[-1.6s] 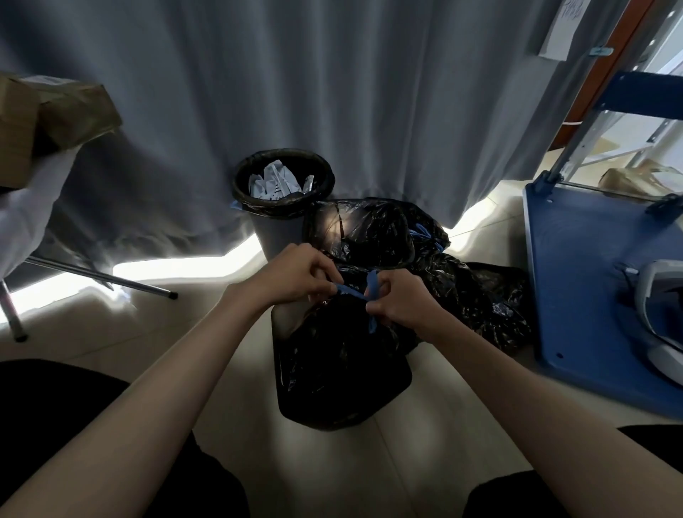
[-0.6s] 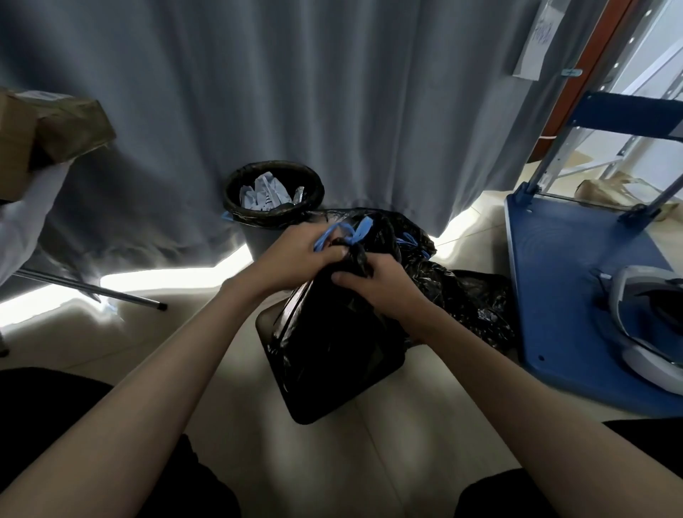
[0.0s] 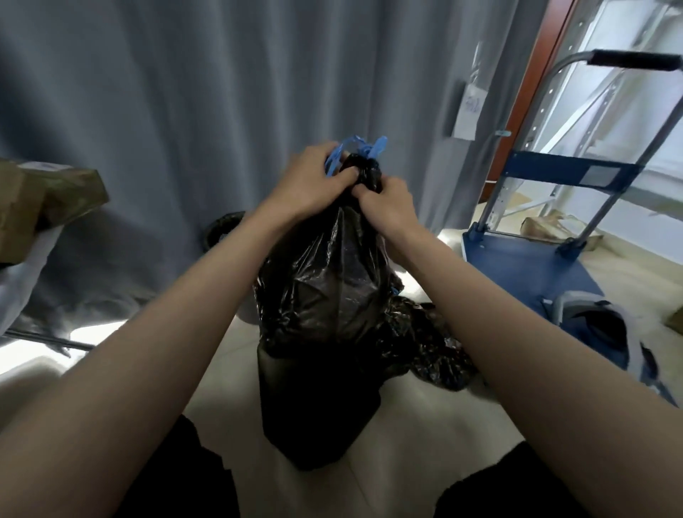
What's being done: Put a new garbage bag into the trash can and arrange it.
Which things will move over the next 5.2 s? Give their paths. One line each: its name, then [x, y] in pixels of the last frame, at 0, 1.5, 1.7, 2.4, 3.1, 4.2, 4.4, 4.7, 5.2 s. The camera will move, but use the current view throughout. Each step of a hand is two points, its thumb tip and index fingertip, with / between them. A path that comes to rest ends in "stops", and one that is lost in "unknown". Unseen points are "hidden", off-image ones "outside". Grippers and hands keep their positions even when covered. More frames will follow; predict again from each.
full black garbage bag with blue drawstring: [326, 272] [422, 267] [420, 278] [441, 293] stops
new empty black garbage bag: [427, 344] [427, 344] [427, 344] [391, 332] [406, 276] [341, 289] [327, 294] [316, 301] [335, 351]
left hand: [354, 169]/[347, 170] [417, 253]/[413, 250] [406, 276]/[404, 267] [386, 297]/[386, 293] [376, 229]/[375, 234] [309, 261]/[319, 256] [288, 245]/[297, 243] [282, 257]/[282, 252] [319, 322]/[326, 316]
right hand: [356, 187]/[351, 194] [419, 241]/[417, 235] [415, 267]/[414, 258] [402, 326]/[404, 326] [397, 252]/[414, 240] [332, 214]/[341, 214] [335, 272]/[361, 263] [353, 284]/[360, 294] [335, 300]/[332, 313]

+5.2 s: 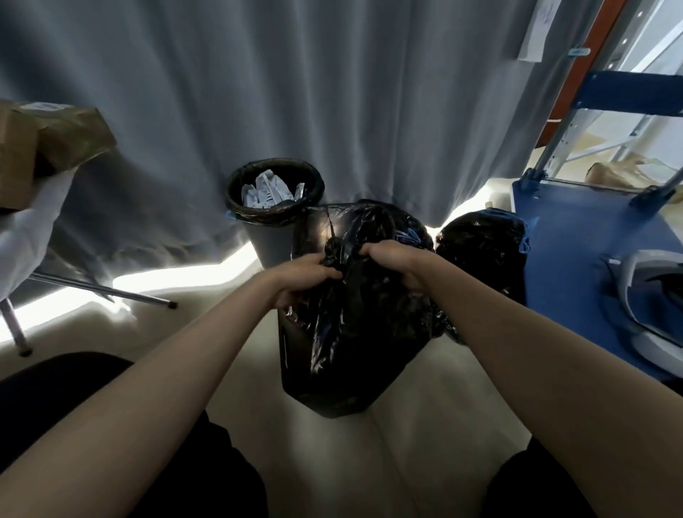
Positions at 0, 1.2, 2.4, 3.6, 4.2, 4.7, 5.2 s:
new empty black garbage bag: [357, 310] [343, 332] [334, 327] [336, 341] [346, 340] [347, 336] [345, 345]
left hand: [340, 278]/[348, 272] [316, 290]/[306, 287] [281, 293]/[287, 287] [286, 320]/[269, 311] [295, 286]/[291, 288] [291, 277]/[289, 276] [279, 297]/[284, 296]
right hand: [359, 255]/[354, 268] [336, 278]/[373, 277] [348, 280]/[349, 287] [362, 307]/[374, 299] [398, 300]/[393, 297] [383, 283]/[383, 282] [387, 281]/[392, 291]

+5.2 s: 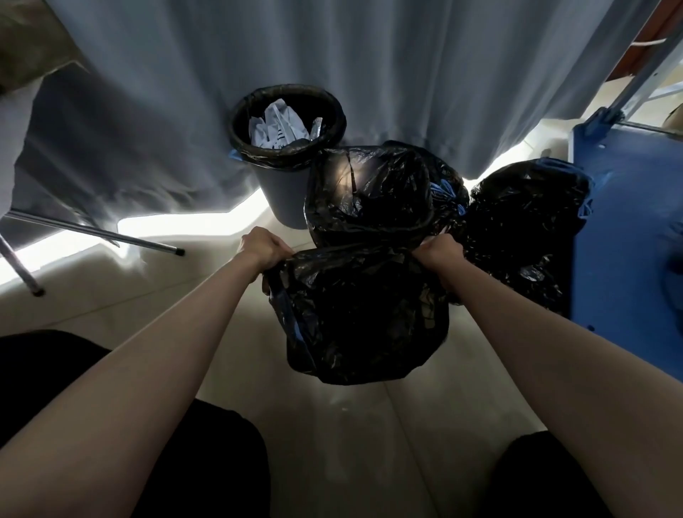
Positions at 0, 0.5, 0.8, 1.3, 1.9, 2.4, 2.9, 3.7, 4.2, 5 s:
new empty black garbage bag: [361, 312] [357, 311] [354, 311] [350, 297] [351, 309] [349, 309] [352, 312] stops
left hand: [289, 257]/[295, 257] [280, 290]/[263, 268] [289, 325]/[270, 329] [284, 339]/[283, 327] [275, 372]/[279, 355] [268, 324]/[269, 313] [289, 259]/[296, 274] [323, 342]/[323, 326] [302, 296]/[310, 267] [318, 310]/[308, 289]
right hand: [415, 245]/[419, 257] [421, 262]/[427, 278] [430, 301]/[441, 313] [421, 321]/[432, 318] [442, 351]/[439, 349] [431, 319]/[432, 317] [412, 262]/[416, 285] [414, 292]/[422, 278] [409, 294]/[409, 266] [390, 297]/[394, 288]

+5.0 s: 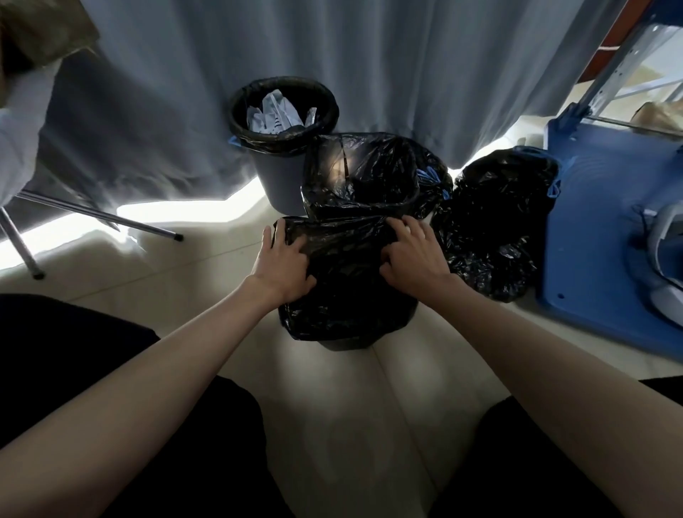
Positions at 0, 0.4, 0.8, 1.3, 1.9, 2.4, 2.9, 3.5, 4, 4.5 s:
left hand: [315, 277]/[305, 260] [317, 295]/[304, 281] [332, 286]/[321, 285] [328, 316]/[315, 311] [313, 305]/[313, 296] [304, 261]/[302, 222] [305, 238]/[299, 221] [283, 271]/[275, 274] [290, 267]/[289, 276] [279, 278]/[286, 276]
right hand: [380, 263]/[384, 257] [381, 289]/[376, 264] [370, 281]/[376, 269] [395, 291]/[390, 244] [396, 281]/[401, 254] [395, 268]/[397, 237] [397, 247]/[399, 235] [401, 271]/[405, 279] [407, 269]/[407, 274] [406, 267]/[407, 274]

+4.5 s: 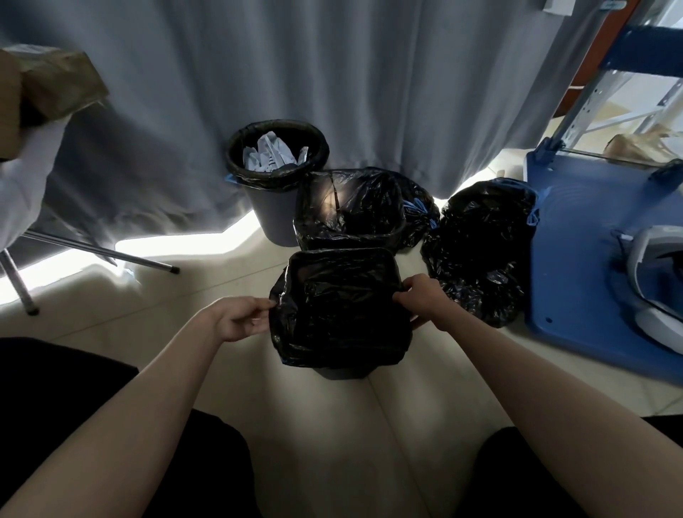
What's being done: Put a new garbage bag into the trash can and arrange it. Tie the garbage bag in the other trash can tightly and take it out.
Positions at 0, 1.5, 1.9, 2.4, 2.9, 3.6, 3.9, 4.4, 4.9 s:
new empty black garbage bag: [341, 307] [371, 308] [378, 314] [251, 297] [218, 273] [160, 284] [154, 280] [115, 281] [115, 281]
black square trash can: [344, 370] [368, 368] [377, 372] [268, 352] [235, 326] [187, 340] [178, 338] [116, 310] [116, 310]
glossy square trash can with black liner: [350, 210] [350, 210] [350, 210] [350, 210] [347, 228] [263, 262] [254, 263] [270, 260] [270, 260]
left hand: [272, 309]/[278, 307] [320, 314]/[310, 322] [330, 320]/[330, 324] [204, 313]/[200, 311] [162, 290]/[155, 292] [101, 307]/[82, 316] [136, 285]/[96, 283] [257, 200]/[242, 191] [297, 177]/[294, 168]
right hand: [396, 295]/[396, 302] [427, 299]/[426, 298] [427, 296]/[428, 296] [301, 300]/[311, 304] [366, 234]/[377, 248] [289, 258]/[308, 264] [283, 263]/[295, 271] [314, 214]/[328, 201] [322, 191]/[324, 176]

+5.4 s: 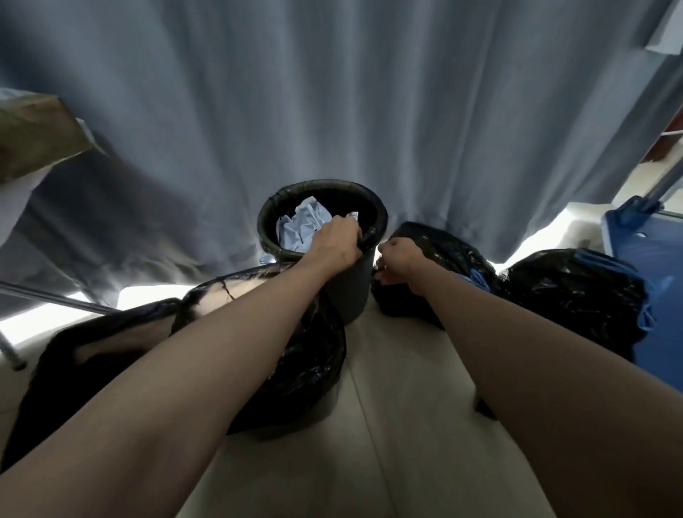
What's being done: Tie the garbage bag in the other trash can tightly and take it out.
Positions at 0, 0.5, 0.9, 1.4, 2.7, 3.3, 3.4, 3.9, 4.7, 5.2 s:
round gray lined trash can with crumpled waste: [323, 235] [339, 246] [344, 262] [350, 297] [410, 396] [413, 398] [413, 401] [424, 400] [429, 415] [429, 420]
left hand: [354, 249]/[355, 241] [354, 296]/[353, 287] [319, 319]/[320, 310] [287, 286]/[278, 282] [328, 346]/[328, 314] [327, 373]/[324, 345] [330, 372]/[322, 341] [338, 375]/[333, 356] [338, 408]/[345, 397] [350, 400]/[337, 376]
right hand: [380, 245]/[378, 254] [361, 254]/[383, 250] [368, 254]/[394, 251] [392, 279]/[416, 273] [525, 364]/[535, 388] [526, 399]/[527, 406] [523, 405]/[531, 418] [533, 395]/[535, 404] [518, 415]/[540, 426] [525, 428]/[545, 437]

